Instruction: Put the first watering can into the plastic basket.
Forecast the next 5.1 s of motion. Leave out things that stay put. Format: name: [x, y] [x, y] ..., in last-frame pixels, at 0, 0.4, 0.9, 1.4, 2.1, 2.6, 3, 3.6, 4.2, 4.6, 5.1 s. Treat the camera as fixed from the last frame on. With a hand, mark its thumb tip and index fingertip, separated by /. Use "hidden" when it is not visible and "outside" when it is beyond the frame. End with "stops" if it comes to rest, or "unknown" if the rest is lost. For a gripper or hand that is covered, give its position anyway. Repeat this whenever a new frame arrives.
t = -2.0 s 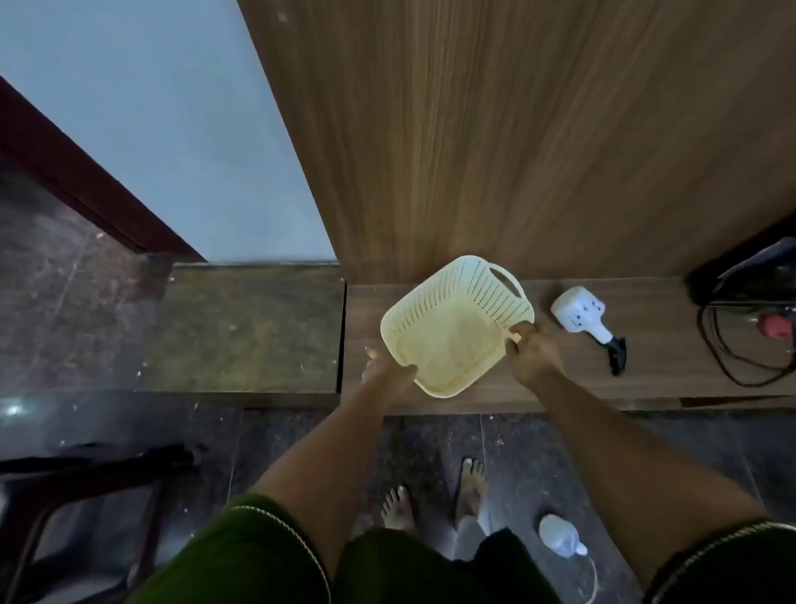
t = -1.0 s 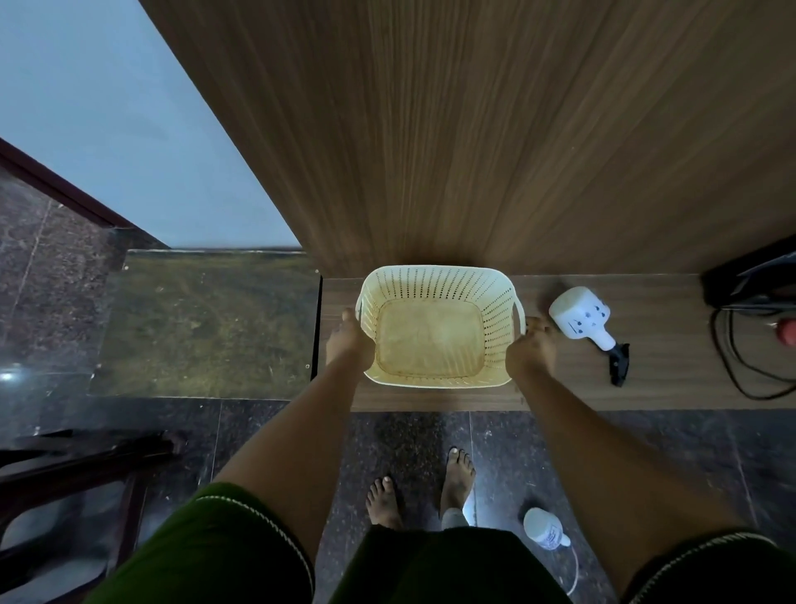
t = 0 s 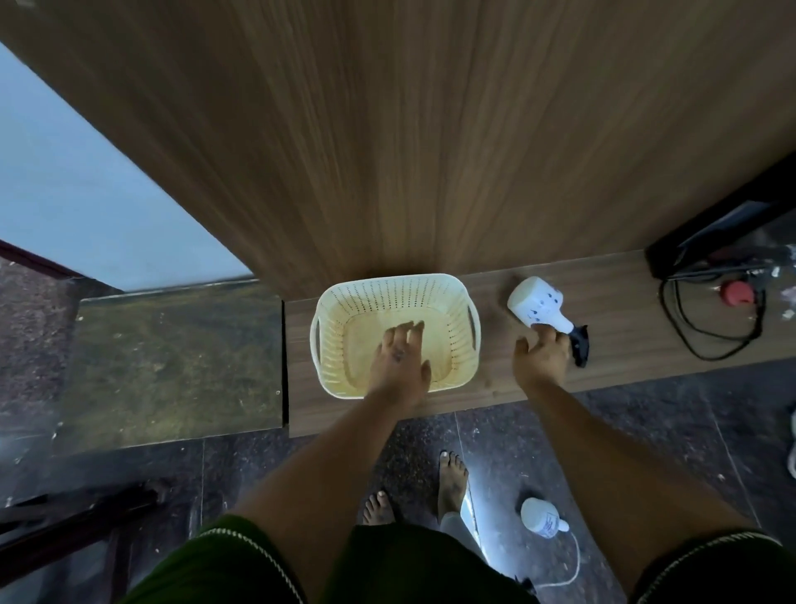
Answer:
white spray bottle with black trigger: [544, 309] [544, 309] [542, 311] [539, 292] [401, 307] [363, 321] stops
left hand: [427, 361]/[416, 319] [532, 319]/[526, 290] [525, 315]/[517, 293] [535, 285]/[512, 273] [388, 308]/[373, 317] [344, 356]/[354, 353] [361, 355]/[348, 337] [357, 343]/[333, 328] [353, 341]/[333, 323] [349, 353]/[325, 328] [359, 426]/[335, 391]
right hand: [524, 340]/[537, 327] [581, 350]/[596, 344] [576, 349]/[582, 342] [599, 329]/[593, 325] [473, 289]/[471, 276] [379, 307]/[371, 289] [366, 308]/[350, 299] [368, 314]/[352, 291] [376, 322]/[366, 292] [386, 339]/[386, 304] [410, 417]/[417, 385]

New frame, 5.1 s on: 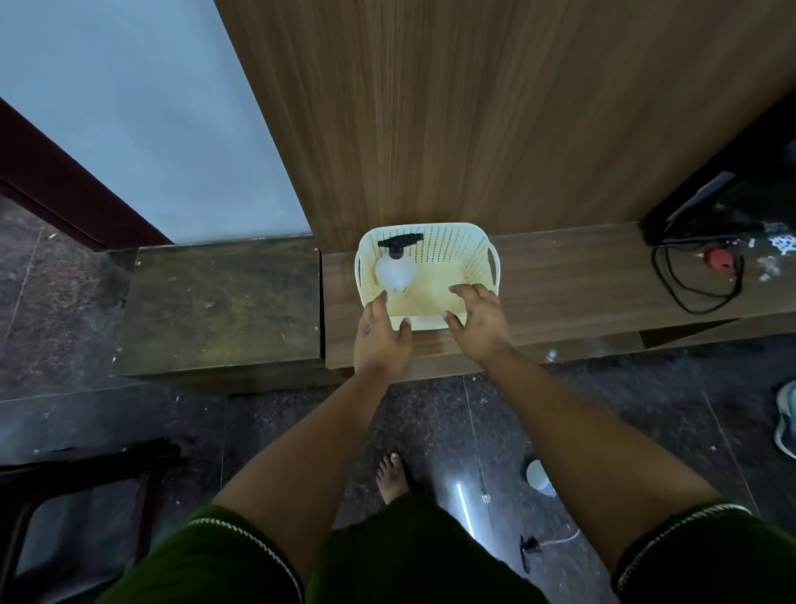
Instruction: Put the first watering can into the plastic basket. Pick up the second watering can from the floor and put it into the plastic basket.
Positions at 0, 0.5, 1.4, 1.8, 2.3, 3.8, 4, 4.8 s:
white spray bottle with black trigger: hidden hidden outside outside outside outside outside [293, 526]
left hand: [405, 318]/[384, 293] [370, 501]/[340, 476] outside outside outside outside outside [322, 572]/[260, 505]
right hand: [448, 313]/[452, 290] [422, 458]/[426, 431] outside outside outside outside outside [325, 434]/[327, 429]

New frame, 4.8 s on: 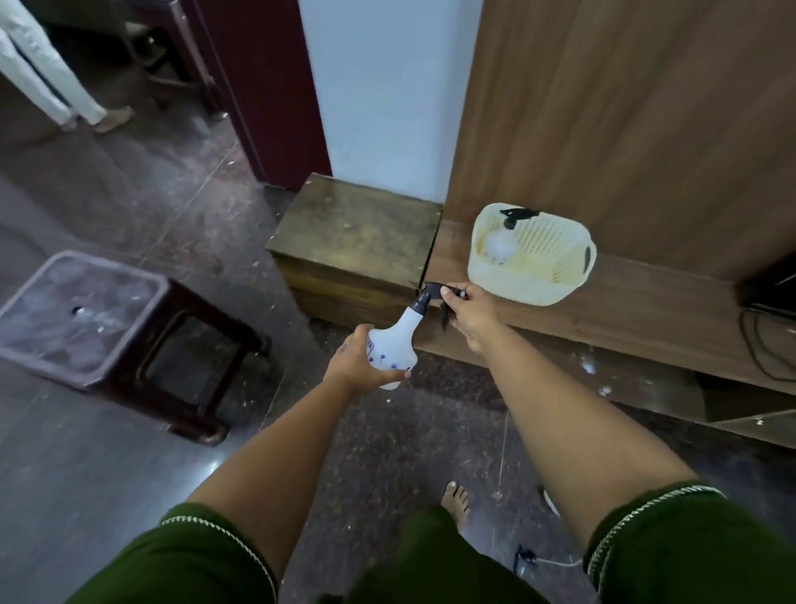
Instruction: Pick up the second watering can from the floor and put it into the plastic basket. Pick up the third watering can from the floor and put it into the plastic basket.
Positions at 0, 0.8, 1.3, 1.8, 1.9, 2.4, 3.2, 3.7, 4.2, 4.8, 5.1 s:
white spray bottle with black trigger: [396, 344] [547, 230] [557, 234] [545, 251] stops
left hand: [410, 372]/[373, 328] [557, 252]/[529, 230] [555, 249]/[530, 232] [536, 260]/[524, 251] [536, 260]/[524, 251] [534, 261]/[523, 249] [514, 221]/[507, 220] [457, 216]/[428, 202] [302, 374]/[256, 383] outside outside
right hand: [440, 289]/[442, 288] [589, 187]/[593, 178] [588, 212]/[588, 202] [573, 235]/[572, 228] [572, 234]/[571, 227] [570, 233]/[574, 218] [560, 213]/[576, 198] [497, 223]/[503, 200] [331, 331]/[318, 303] outside outside

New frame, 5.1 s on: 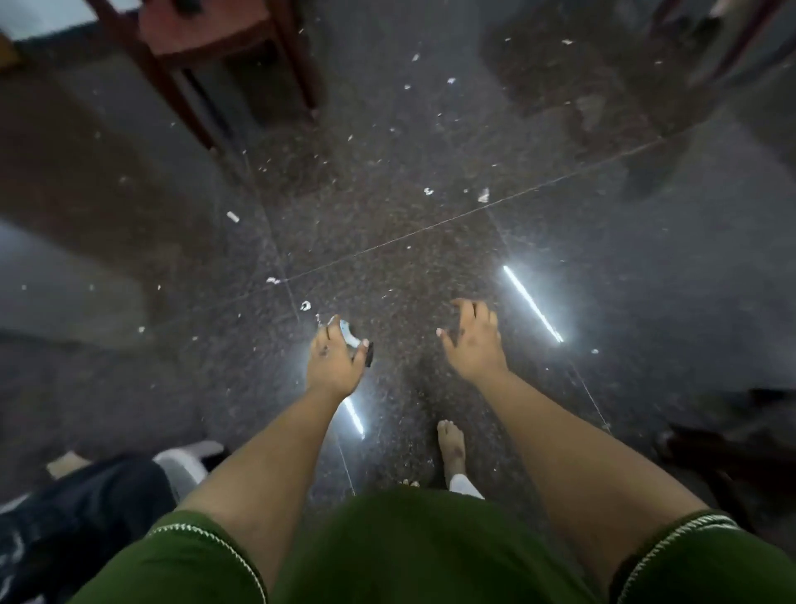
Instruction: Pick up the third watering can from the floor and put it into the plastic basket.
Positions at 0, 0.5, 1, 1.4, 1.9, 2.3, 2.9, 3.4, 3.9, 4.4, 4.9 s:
white spray bottle with black trigger: [350, 336] [350, 336] [350, 336] [343, 332] [332, 337] [336, 323] [445, 271] [601, 333] outside outside outside
left hand: [364, 339]/[335, 318] [316, 339]/[291, 334] [331, 342]/[316, 332] [341, 338]/[324, 317] [335, 339]/[316, 336] [336, 314]/[315, 322] [444, 257]/[420, 256] [609, 316]/[581, 297] outside outside outside
right hand: [442, 327]/[455, 302] [383, 332]/[390, 318] [371, 349]/[377, 341] [366, 352]/[377, 349] [365, 337]/[366, 337] [378, 313]/[379, 313] [503, 292]/[502, 287] [652, 405]/[657, 396] outside outside unknown

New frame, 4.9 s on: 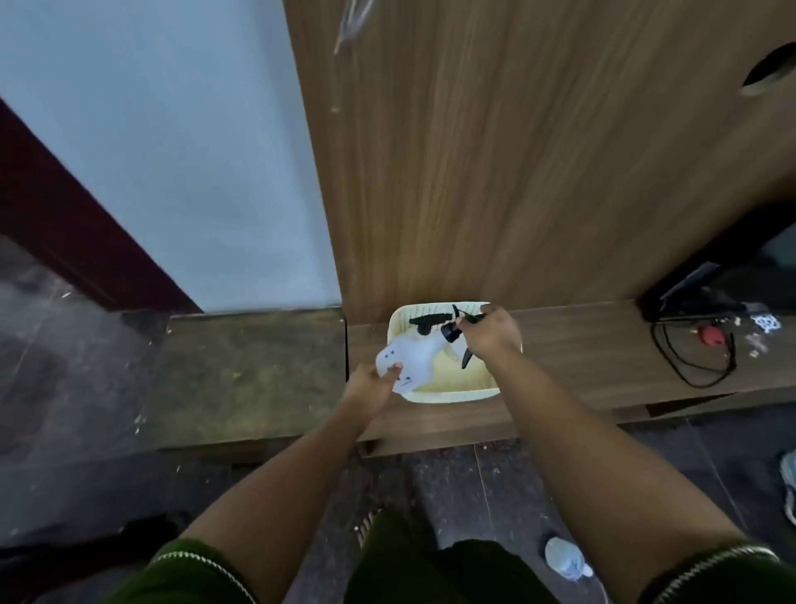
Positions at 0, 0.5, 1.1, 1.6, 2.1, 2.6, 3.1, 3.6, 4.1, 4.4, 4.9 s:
white spray bottle with black trigger: [412, 356] [440, 355] [436, 363] [435, 367] [435, 361] [436, 360] [435, 361] [436, 362] [441, 363] [434, 362] [433, 360]
left hand: [399, 362]/[396, 382] [425, 365]/[413, 363] [407, 358]/[413, 338] [418, 376]/[429, 358] [424, 310]/[425, 302] [423, 311]/[421, 310] [420, 316]/[422, 295] [422, 319]/[426, 293] [425, 319]/[422, 317] [419, 317]/[424, 320] [417, 312]/[421, 312]
right hand: [462, 316]/[474, 317] [454, 329]/[456, 322] [452, 350]/[441, 346] [445, 363]/[437, 358] [448, 362]/[438, 361] [447, 361]/[440, 358] [448, 362]/[437, 344] [450, 364]/[443, 339] [453, 365]/[446, 350] [454, 362]/[446, 356] [448, 359]/[439, 355]

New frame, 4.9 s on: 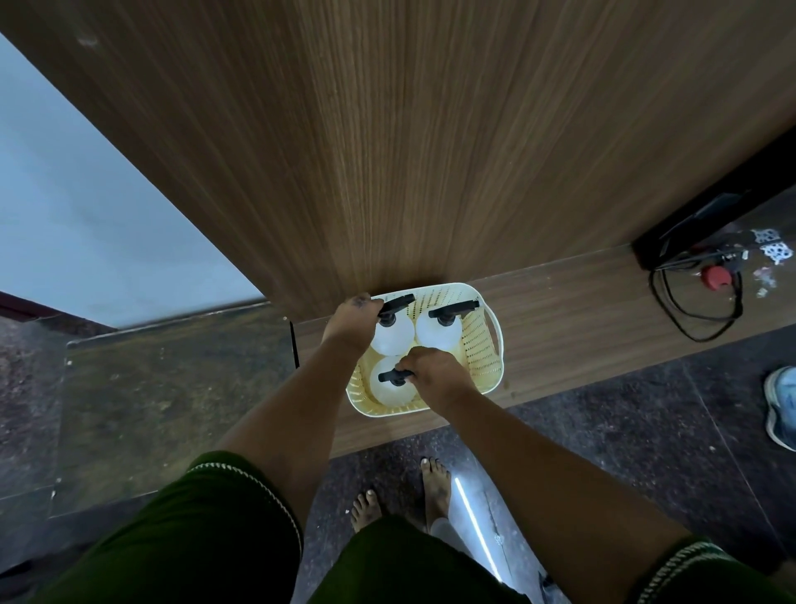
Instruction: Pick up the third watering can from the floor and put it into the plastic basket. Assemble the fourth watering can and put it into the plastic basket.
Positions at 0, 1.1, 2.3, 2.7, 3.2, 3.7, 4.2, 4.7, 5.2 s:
white bottle body with blue label: hidden hidden [572, 527] [572, 527] [569, 520] [549, 493] [522, 475] [512, 477] [512, 475]
black spray head with tube: [547, 583] [547, 583] [547, 583] [551, 583] [549, 578] [578, 560] [556, 555] stops
left hand: [368, 314]/[375, 310] [389, 330]/[370, 305] [542, 574]/[534, 528] [540, 535]/[532, 495] [567, 531]/[548, 490] [538, 481]/[534, 475] [513, 463]/[507, 453] [503, 465]/[497, 455] [505, 465]/[496, 455]
right hand: [412, 374]/[401, 368] [430, 369]/[444, 341] outside [550, 589]/[566, 598] [550, 582]/[564, 588] [586, 562]/[583, 561] [564, 556]/[560, 558] stops

